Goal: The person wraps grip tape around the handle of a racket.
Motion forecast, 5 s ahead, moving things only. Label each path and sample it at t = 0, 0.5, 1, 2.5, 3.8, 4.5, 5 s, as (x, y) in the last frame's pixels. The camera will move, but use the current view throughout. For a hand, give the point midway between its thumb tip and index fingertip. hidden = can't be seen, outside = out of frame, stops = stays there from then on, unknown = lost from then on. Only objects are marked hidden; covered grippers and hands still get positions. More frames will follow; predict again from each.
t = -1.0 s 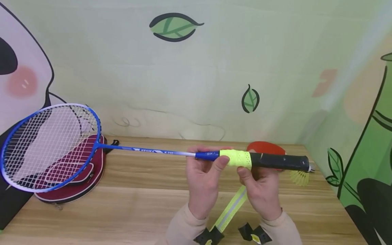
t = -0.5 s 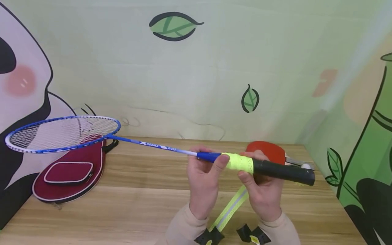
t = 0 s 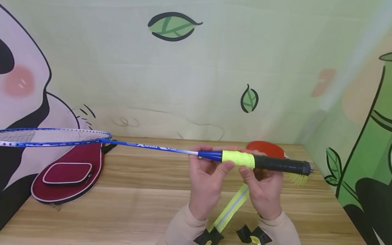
blue and white badminton racket: (156, 148) (148, 149) (153, 150) (146, 155) (147, 156) (146, 155) (143, 153)
right hand: (237, 154) (232, 152) (234, 155) (233, 161) (237, 159) (236, 159) (232, 161)

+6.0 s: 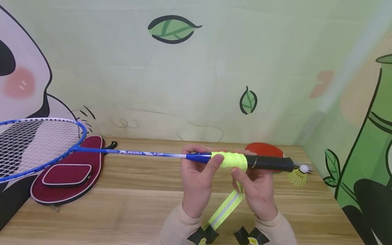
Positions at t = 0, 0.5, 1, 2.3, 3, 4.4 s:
blue and white badminton racket: (141, 153) (147, 150) (150, 150) (156, 144) (159, 138) (150, 142)
neon yellow grip tape: (233, 162) (238, 162) (242, 160) (246, 162) (248, 170) (239, 155)
left hand: (210, 151) (215, 152) (219, 151) (217, 150) (214, 149) (208, 143)
right hand: (227, 158) (234, 161) (237, 159) (250, 151) (251, 157) (235, 155)

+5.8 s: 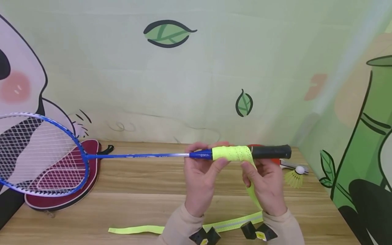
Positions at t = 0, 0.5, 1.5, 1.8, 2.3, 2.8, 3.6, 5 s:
blue and white badminton racket: (145, 156) (148, 153) (148, 153) (143, 157) (137, 164) (139, 164) (147, 159) (143, 159)

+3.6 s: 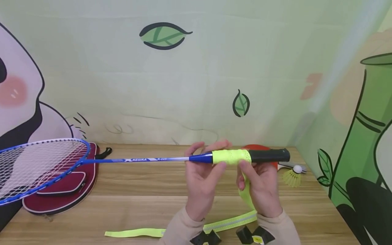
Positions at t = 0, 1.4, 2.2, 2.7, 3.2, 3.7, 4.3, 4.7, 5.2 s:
blue and white badminton racket: (144, 160) (139, 160) (141, 158) (141, 153) (139, 153) (136, 151) (137, 151) (140, 149) (139, 147)

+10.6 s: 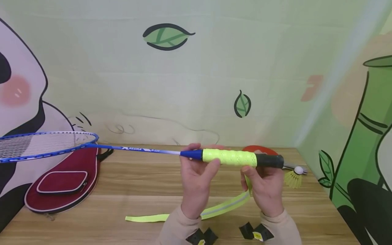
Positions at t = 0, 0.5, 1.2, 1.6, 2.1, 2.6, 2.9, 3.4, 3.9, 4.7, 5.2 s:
left hand: (207, 150) (206, 149) (201, 147) (202, 148) (204, 148) (200, 149) (198, 148) (202, 148) (203, 148) (201, 148) (205, 148)

